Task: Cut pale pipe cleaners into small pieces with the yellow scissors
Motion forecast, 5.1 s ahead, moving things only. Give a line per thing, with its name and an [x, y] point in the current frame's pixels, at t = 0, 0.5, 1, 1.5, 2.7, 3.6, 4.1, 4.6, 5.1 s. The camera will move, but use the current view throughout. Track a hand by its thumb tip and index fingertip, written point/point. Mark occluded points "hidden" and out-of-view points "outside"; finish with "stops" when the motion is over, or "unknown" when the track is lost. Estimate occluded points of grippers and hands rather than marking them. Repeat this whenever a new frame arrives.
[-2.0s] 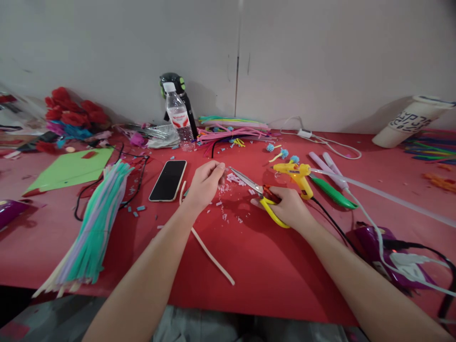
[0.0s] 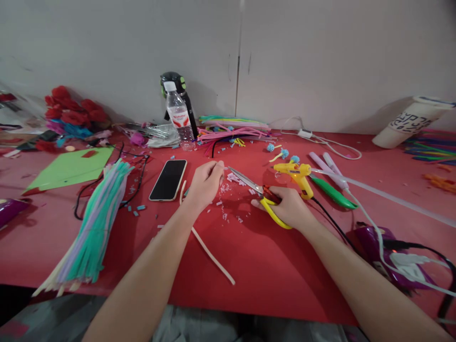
left hand: [224, 163]/[220, 180] [224, 163]/[221, 180] [225, 162]/[222, 180] [225, 163]/[223, 179] [226, 164]/[223, 178] [227, 164]/[224, 179] [227, 164]/[225, 178] [207, 196]/[197, 200] [207, 202]/[205, 202]

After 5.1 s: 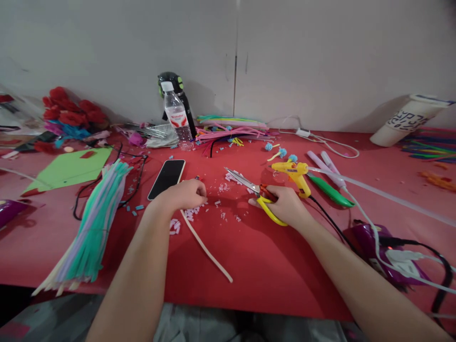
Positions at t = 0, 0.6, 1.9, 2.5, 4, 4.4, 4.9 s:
small pale pipe cleaner piece: [217, 201] [217, 202] [220, 173] [222, 172] [224, 167] stops
left hand: [205, 202]/[204, 202] [219, 203]/[215, 202] [223, 178]/[222, 172] [223, 172]/[221, 175] [223, 164]/[221, 176] stops

